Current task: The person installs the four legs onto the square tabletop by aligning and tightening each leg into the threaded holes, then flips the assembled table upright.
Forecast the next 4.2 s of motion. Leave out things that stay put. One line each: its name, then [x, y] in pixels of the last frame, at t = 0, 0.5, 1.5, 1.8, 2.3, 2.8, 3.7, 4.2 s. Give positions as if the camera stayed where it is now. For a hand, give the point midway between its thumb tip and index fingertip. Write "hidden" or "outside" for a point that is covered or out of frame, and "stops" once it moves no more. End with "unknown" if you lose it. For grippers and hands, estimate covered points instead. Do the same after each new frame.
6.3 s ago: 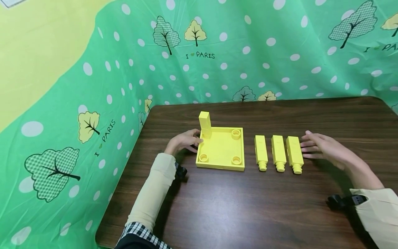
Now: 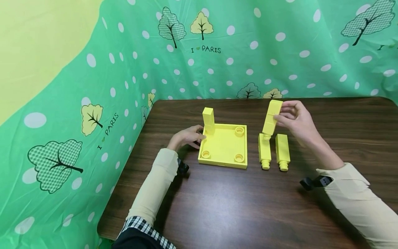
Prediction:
yellow table leg: [272, 118] [263, 118] [247, 115] [244, 116] [242, 118] stops
right hand: [284, 110] [275, 111] [259, 109] [256, 109] [253, 111] [253, 115] [248, 105] [250, 106]

